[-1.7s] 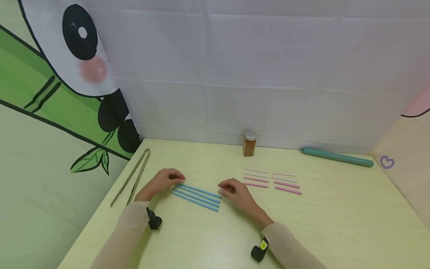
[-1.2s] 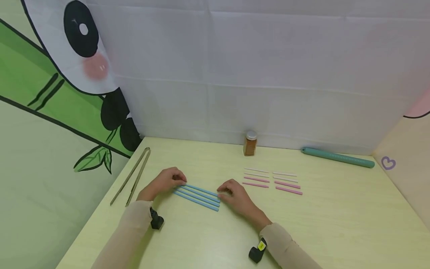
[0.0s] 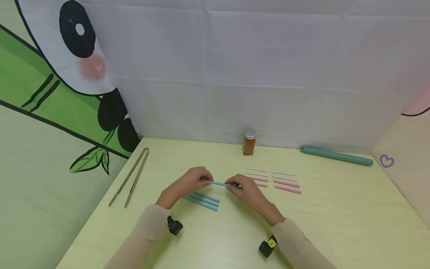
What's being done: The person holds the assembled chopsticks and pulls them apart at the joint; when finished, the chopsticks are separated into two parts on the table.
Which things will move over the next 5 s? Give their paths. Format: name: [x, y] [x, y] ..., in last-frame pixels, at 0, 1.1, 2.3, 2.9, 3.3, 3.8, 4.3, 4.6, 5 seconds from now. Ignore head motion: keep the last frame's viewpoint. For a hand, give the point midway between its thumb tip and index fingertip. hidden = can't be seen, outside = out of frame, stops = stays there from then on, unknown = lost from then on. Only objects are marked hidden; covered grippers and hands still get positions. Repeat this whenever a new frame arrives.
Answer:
blue chopstick half: [209, 182] hidden [246, 190] [258, 192] stops
blue chopstick half: [231, 185] [251, 180] [290, 197] [290, 197] [290, 197] [290, 197] [291, 197] [291, 197] [292, 200]
right hand: [220, 186] [243, 181] [281, 194] [280, 195] [279, 195] [280, 194] [279, 194] [277, 192] [253, 190]

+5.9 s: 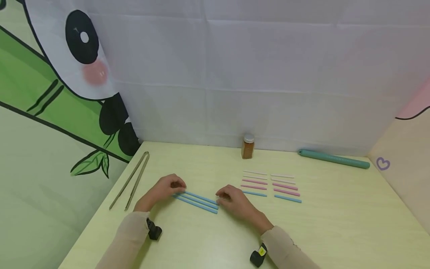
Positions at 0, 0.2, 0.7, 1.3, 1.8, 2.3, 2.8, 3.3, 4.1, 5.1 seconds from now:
blue chopstick half: [188, 193] [188, 193] [191, 191] [206, 182] [218, 183] [209, 179] [200, 175] [229, 188] [255, 195] [257, 197]
blue chopstick half: [208, 200] [209, 200] [211, 198] [227, 188] [238, 188] [242, 186] [270, 187] [287, 196] [289, 202] [288, 201]
left hand: [179, 188] [181, 190] [182, 188] [200, 184] [216, 186] unknown
right hand: [211, 197] [209, 201] [212, 199] [216, 188] [224, 188] [234, 186] [259, 187] [278, 196] [279, 202] [278, 201]

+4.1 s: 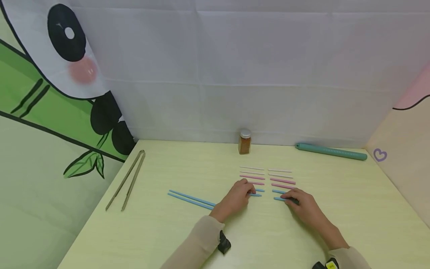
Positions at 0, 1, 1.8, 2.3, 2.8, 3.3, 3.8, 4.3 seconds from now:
blue chopstick half: [181, 194] [181, 194] [181, 194] [181, 194] [167, 197] [168, 196] [174, 190] hidden
blue chopstick half: [204, 202] [204, 202] [204, 202] [204, 202] [203, 203] [205, 202] [214, 195] hidden
left hand: [247, 193] [248, 193] [183, 178] [171, 187] [173, 190] [173, 192] [181, 187] unknown
right hand: [276, 200] [275, 200] [241, 196] [209, 199] [201, 203] [203, 203] [208, 195] unknown

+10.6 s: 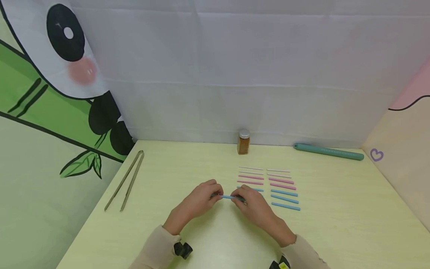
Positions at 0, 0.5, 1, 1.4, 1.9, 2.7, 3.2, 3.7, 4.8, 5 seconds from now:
blue chopstick half: [216, 197] [220, 198] [222, 198] [225, 198] [228, 199] [231, 199] [231, 199] [232, 200] [235, 200] [237, 199]
blue chopstick half: [239, 199] [243, 201] [246, 200] [250, 200] [253, 201] [257, 202] [258, 202] [258, 203] [261, 203] [262, 203]
left hand: [216, 197] [221, 199] [222, 198] [225, 198] [227, 199] [229, 200] [229, 200] [229, 200] [236, 202] [238, 201]
right hand: [225, 199] [231, 200] [234, 200] [237, 200] [241, 201] [244, 202] stops

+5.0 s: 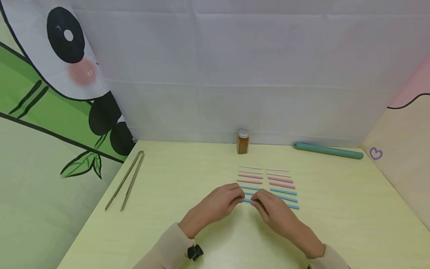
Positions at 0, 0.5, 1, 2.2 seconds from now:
blue chopstick half: [236, 199] [237, 201] [185, 178] hidden
blue chopstick half: [259, 203] [260, 205] [311, 200] hidden
left hand: [237, 201] [237, 202] [187, 181] unknown
right hand: [245, 203] [249, 205] [302, 201] unknown

